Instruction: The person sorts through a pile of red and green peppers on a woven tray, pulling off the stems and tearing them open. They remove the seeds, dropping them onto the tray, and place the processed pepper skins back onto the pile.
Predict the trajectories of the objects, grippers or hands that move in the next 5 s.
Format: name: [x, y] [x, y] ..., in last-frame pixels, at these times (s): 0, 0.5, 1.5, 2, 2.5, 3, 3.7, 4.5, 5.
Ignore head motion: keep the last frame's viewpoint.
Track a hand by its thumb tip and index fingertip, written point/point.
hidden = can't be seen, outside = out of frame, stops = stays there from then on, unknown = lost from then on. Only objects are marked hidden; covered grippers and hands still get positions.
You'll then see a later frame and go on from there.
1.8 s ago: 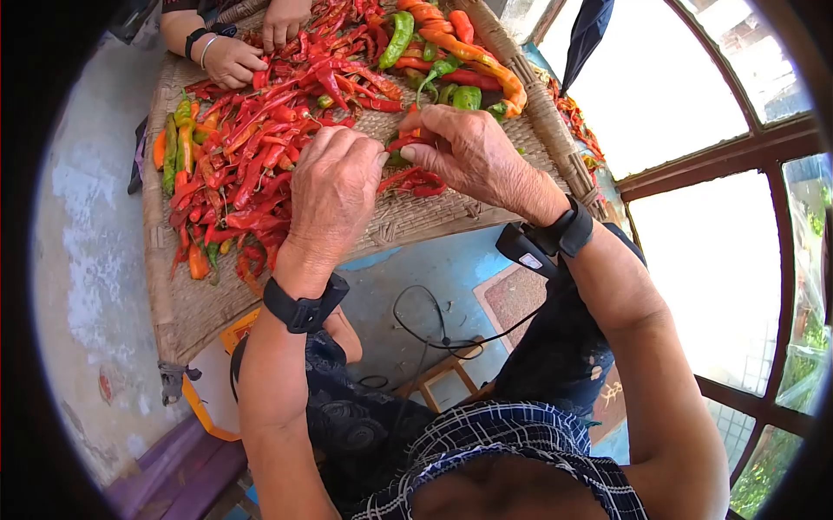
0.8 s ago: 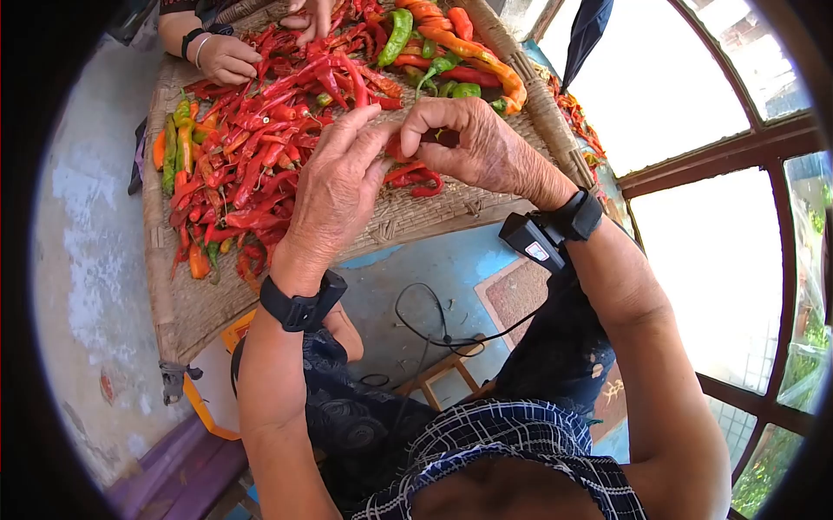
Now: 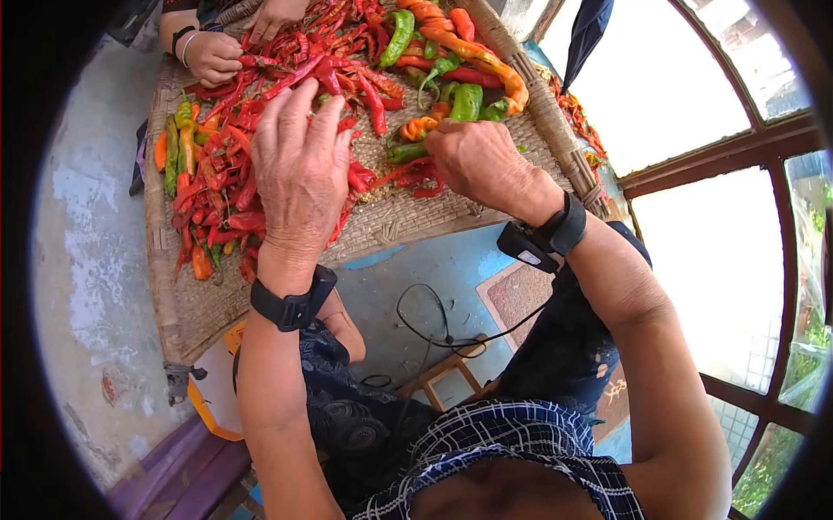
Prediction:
slim orange-red pepper: [398, 172] [380, 127] [263, 117] hidden hidden hidden hidden hidden hidden
small red pepper: hidden [423, 184] [423, 184] [423, 184] [414, 178] [404, 172] hidden hidden hidden
left hand: [338, 135]/[337, 92] [351, 144]/[348, 130] [397, 172]/[394, 143] [305, 119]/[294, 103] [389, 177]/[401, 141] [384, 167]/[383, 155] [302, 129]/[303, 101] [314, 111]/[315, 93] [258, 117]/[245, 85]
right hand: [441, 160]/[446, 155] [429, 141]/[425, 122] [425, 156]/[427, 145] [421, 167]/[422, 146] [420, 185]/[420, 173] [410, 158]/[412, 145] [363, 195]/[367, 175] [395, 115]/[400, 95] [336, 194]/[354, 182]

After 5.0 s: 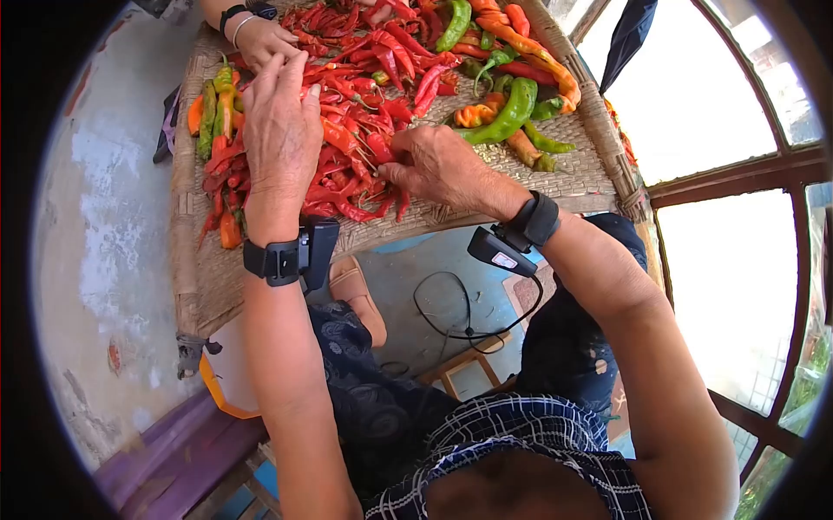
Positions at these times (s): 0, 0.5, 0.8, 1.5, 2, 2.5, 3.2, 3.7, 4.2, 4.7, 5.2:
broad orange-red pepper: [338, 136] [338, 136] [338, 136] [338, 136] [379, 132] [423, 157] [400, 49] stops
long tapered red pepper: [402, 195] [462, 140] [441, 135] [285, 63] hidden hidden hidden hidden hidden hidden hidden
dark red pepper: hidden hidden hidden hidden hidden hidden hidden hidden [413, 148] [419, 22] hidden
left hand: [311, 84]/[300, 50] [400, 90]/[404, 51] [404, 88]/[391, 50] [286, 79]/[288, 56] [358, 128]/[354, 122] [401, 139]/[399, 120] [381, 137]/[379, 112] [411, 140]/[414, 127] [416, 148]/[418, 125] [413, 154]/[402, 139] [396, 148]/[400, 127]
right hand: [385, 171]/[403, 161] [454, 146]/[466, 143] [451, 147]/[447, 137] [443, 140]/[437, 125] [393, 168]/[402, 152] [442, 167]/[453, 165] [430, 155]/[425, 141] [451, 143]/[454, 129] [441, 156]/[443, 146] [485, 70]/[483, 73] [423, 142]/[412, 118]

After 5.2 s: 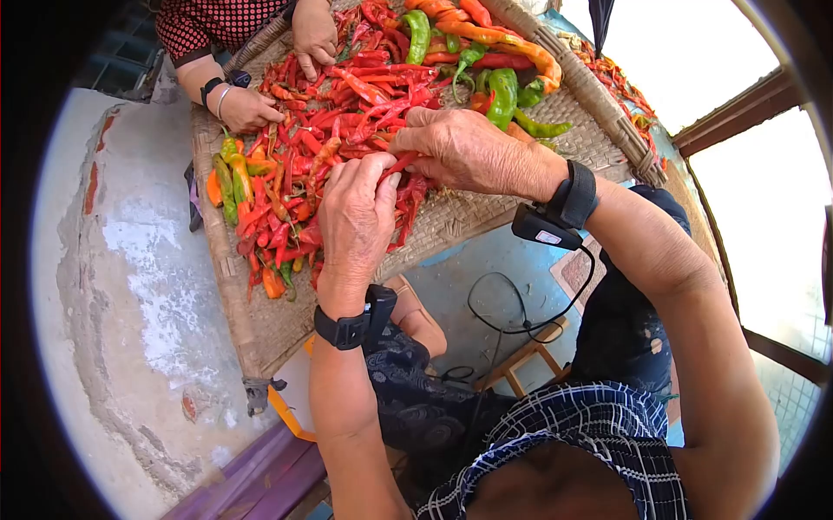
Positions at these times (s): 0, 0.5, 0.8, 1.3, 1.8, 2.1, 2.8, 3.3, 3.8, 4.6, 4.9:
long red pepper: [401, 162] [425, 168] hidden hidden hidden hidden hidden hidden hidden hidden hidden
orange-red pepper with stem: hidden hidden hidden [412, 169] [420, 130] [449, 139] hidden hidden hidden hidden hidden
thin red pepper: hidden hidden hidden hidden hidden hidden hidden [494, 185] [409, 168] hidden hidden
left hand: [390, 180]/[387, 161] [388, 185]/[387, 167] [373, 176]/[367, 164] [408, 177]/[400, 157] [405, 179]/[397, 146] [426, 203]/[427, 167] [397, 184]/[395, 166] [394, 182]/[392, 167] [402, 181]/[401, 159] [415, 194]/[422, 167] [409, 187]/[409, 168]
right hand: [414, 168]/[396, 148] [456, 142]/[468, 145] [414, 82]/[403, 30] [428, 162]/[416, 151] [429, 133]/[439, 141] [461, 160]/[478, 166] [462, 128]/[453, 120] [466, 195]/[465, 196] [420, 162]/[394, 133] [433, 115]/[425, 113] [410, 120]/[395, 93]

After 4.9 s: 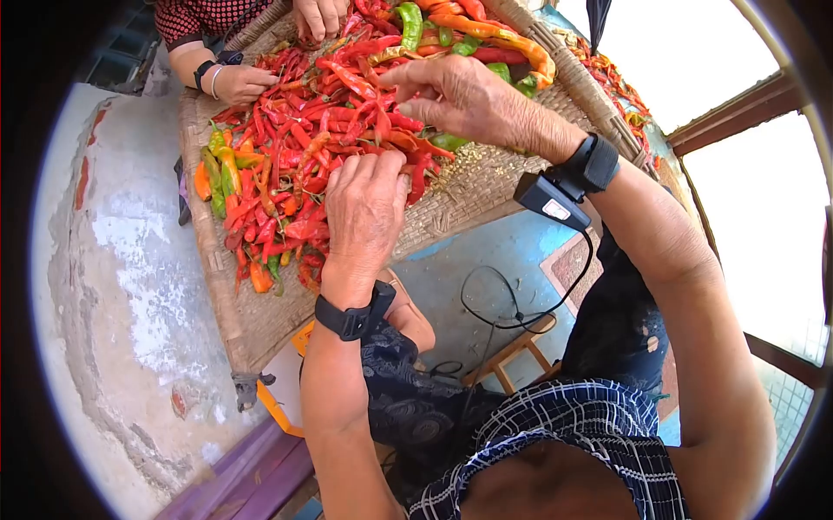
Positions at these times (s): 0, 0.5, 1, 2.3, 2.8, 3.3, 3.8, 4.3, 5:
left hand: [398, 180]/[399, 160] [394, 169]/[384, 143] [395, 182]/[390, 154] [381, 147]/[382, 138] [423, 175]/[417, 149] [371, 122]/[358, 108] [401, 122]/[392, 119] [315, 81]/[302, 64] unknown
right hand: [401, 111]/[386, 84] [405, 109]/[403, 99] [412, 116]/[407, 104] [471, 179]/[478, 168] [471, 155]/[458, 133] [487, 166]/[479, 141] [501, 167]/[505, 150] [512, 165]/[516, 152] [499, 169]/[504, 158]

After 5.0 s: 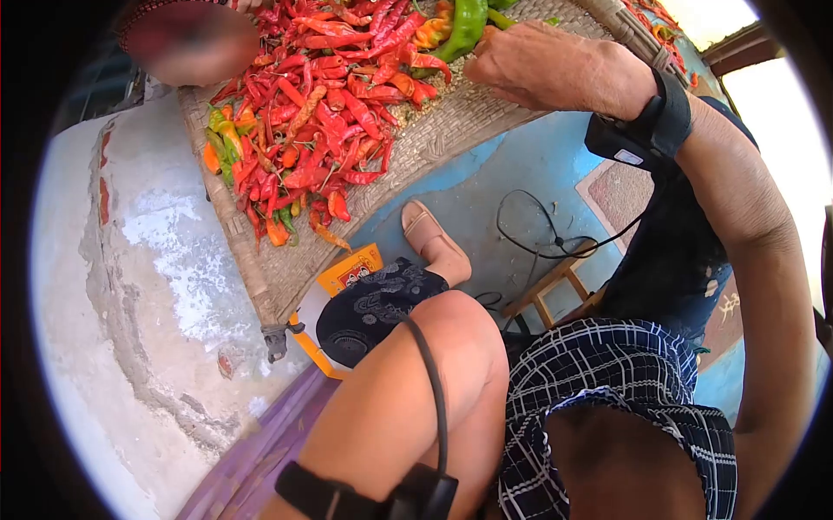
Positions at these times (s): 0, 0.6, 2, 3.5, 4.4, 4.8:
wrinkled orange pepper: [306, 110] [306, 110] [306, 110] [225, 62] hidden hidden
right hand: [495, 81]/[498, 68] [475, 82]/[488, 67] [337, 84]/[341, 72] [355, 82]/[355, 74] [327, 100]/[329, 74] [345, 113]/[350, 103]

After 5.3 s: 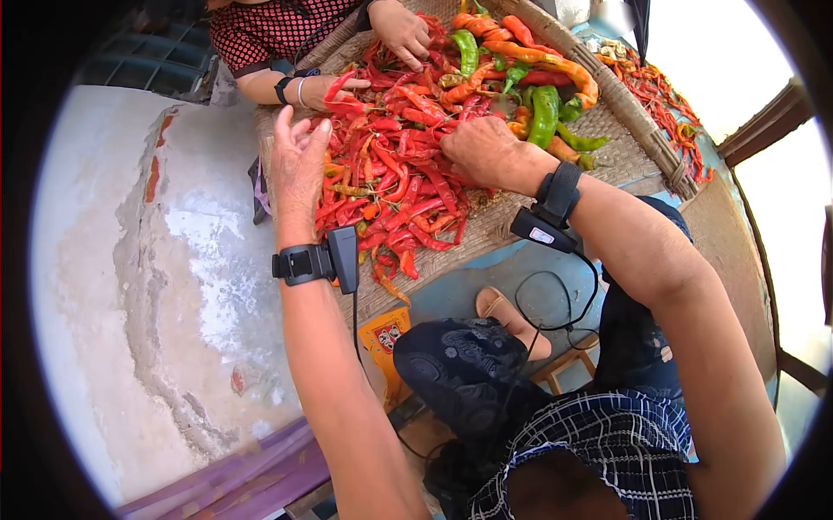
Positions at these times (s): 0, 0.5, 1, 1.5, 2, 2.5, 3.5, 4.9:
heap of red peppers: [393, 169] [393, 169] [372, 163] [404, 163] [405, 140] [393, 147] [407, 160] [407, 160]
left hand: [323, 125]/[303, 112] [368, 230]/[318, 206] [428, 156]/[418, 131] [341, 215]/[332, 198] [406, 171]/[400, 149] [435, 170]/[424, 127] [323, 126]/[307, 113] [389, 298]/[391, 283]
right hand: [461, 162]/[462, 156] [466, 165]/[467, 162] [449, 145]/[448, 132] [467, 147]/[456, 132] [470, 140]/[464, 131] [498, 111]/[497, 97] [497, 124]/[501, 120] [381, 138]/[372, 112]

